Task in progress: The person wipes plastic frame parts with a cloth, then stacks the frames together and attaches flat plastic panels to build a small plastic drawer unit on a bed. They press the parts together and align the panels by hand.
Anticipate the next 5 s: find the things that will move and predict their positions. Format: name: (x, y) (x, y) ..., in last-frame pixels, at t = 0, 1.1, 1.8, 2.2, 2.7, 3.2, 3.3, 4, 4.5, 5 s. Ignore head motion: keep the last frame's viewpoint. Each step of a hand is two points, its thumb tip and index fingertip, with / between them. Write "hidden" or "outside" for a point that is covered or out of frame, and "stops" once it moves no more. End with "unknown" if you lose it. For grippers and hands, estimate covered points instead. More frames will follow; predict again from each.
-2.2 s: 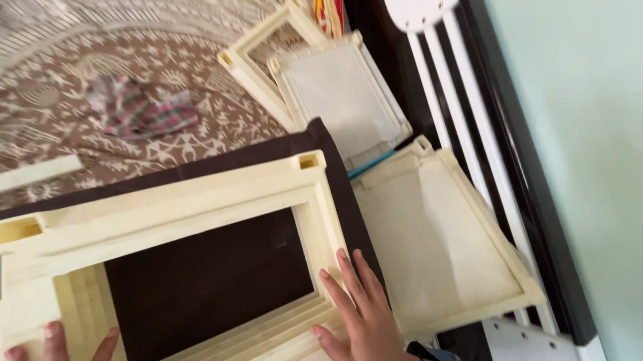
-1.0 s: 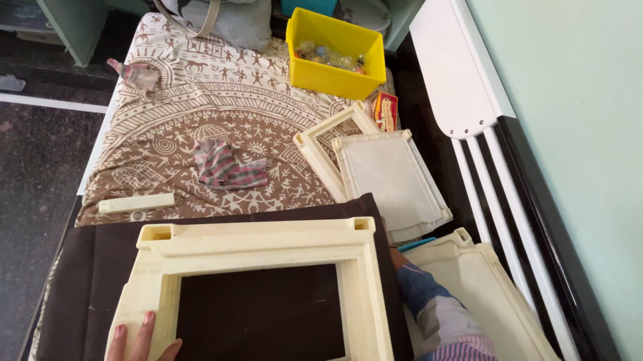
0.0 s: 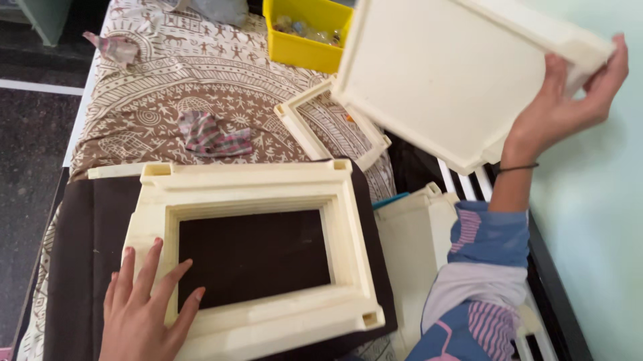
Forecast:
whitish flat plastic panel: (457, 75) (327, 173) (212, 85) (192, 126) (154, 133) stops
cream open plastic frame: (330, 128) (330, 128) (335, 117) (343, 116) (406, 44) (389, 126) (354, 143) (243, 259) (249, 243) (259, 250)
left hand: (199, 294)/(187, 262) (287, 112)/(273, 111) (166, 92)/(159, 89) (196, 110)/(183, 100) (220, 94)/(209, 90) (322, 122)/(323, 95) (320, 117)/(323, 96) (104, 284)/(141, 255) (154, 277)/(115, 245) (219, 311)/(188, 258)
right hand: (550, 59)/(609, 41) (386, 84)/(427, 58) (373, 142)/(377, 127) (358, 164)/(353, 156) (373, 122)/(383, 98) (340, 25)/(357, 26) (320, 40)/(328, 47) (292, 201)/(281, 149) (295, 187)/(280, 139) (301, 217)/(296, 163)

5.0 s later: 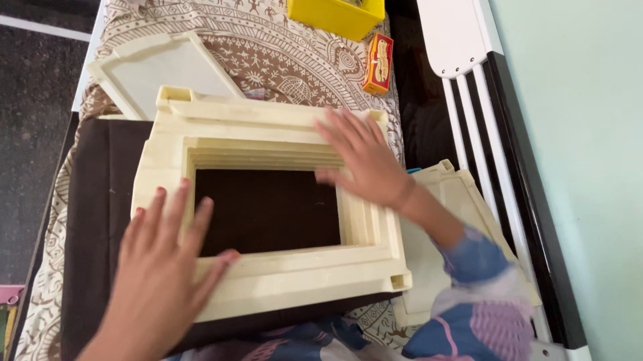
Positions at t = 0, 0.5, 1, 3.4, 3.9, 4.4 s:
cream open plastic frame: (271, 201) (271, 202) (284, 185) (262, 187) stops
cream open plastic frame: hidden hidden hidden (451, 162) (451, 162) (460, 210)
cream flat plastic panel: (442, 251) (442, 251) (442, 251) (442, 251) (483, 196) (429, 328)
left hand: (230, 253)/(200, 200) (245, 256)/(221, 216) (206, 70)/(185, 78) unknown
right hand: (314, 173)/(314, 117) (354, 249)/(353, 217) (371, 84)/(373, 76) (488, 242)/(529, 248) (485, 249)/(480, 226) (472, 243)/(499, 251)

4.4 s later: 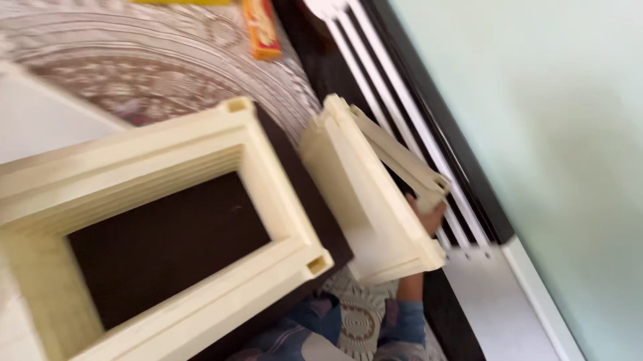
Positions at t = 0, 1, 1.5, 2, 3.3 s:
cream open plastic frame: (392, 165) (481, 70) (206, 164) (182, 212) (144, 253)
left hand: (56, 138)/(41, 157) outside outside outside outside
right hand: (411, 195)/(438, 194) outside outside (0, 359)/outside (287, 297)/(272, 273)

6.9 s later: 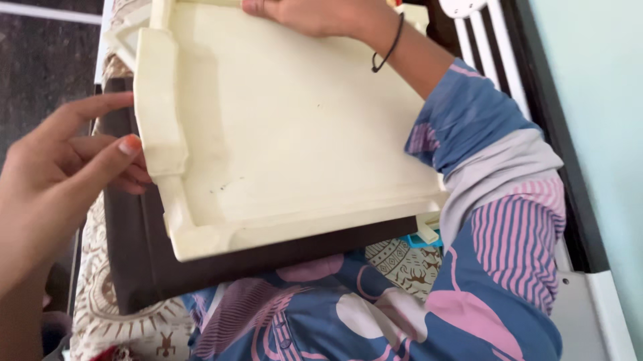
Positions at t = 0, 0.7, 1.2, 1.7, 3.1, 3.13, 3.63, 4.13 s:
cream flat plastic panel: (296, 125) (288, 137) (264, 135) (295, 110) (298, 138) (298, 137) (296, 168) (283, 170)
left hand: (130, 139)/(120, 99) (229, 214)/(190, 149) (294, 223)/(276, 165) (288, 157)/(289, 107) (184, 11)/(171, 26) (190, 10)/(175, 25) (269, 23)/(253, 27) (272, 37)/(248, 54)
right hand: (257, 5)/(271, 10) (222, 34)/(203, 7) (210, 26)/(199, 2) outside (391, 111)/(386, 81) (389, 132)/(385, 99) (387, 207)/(383, 175) unknown

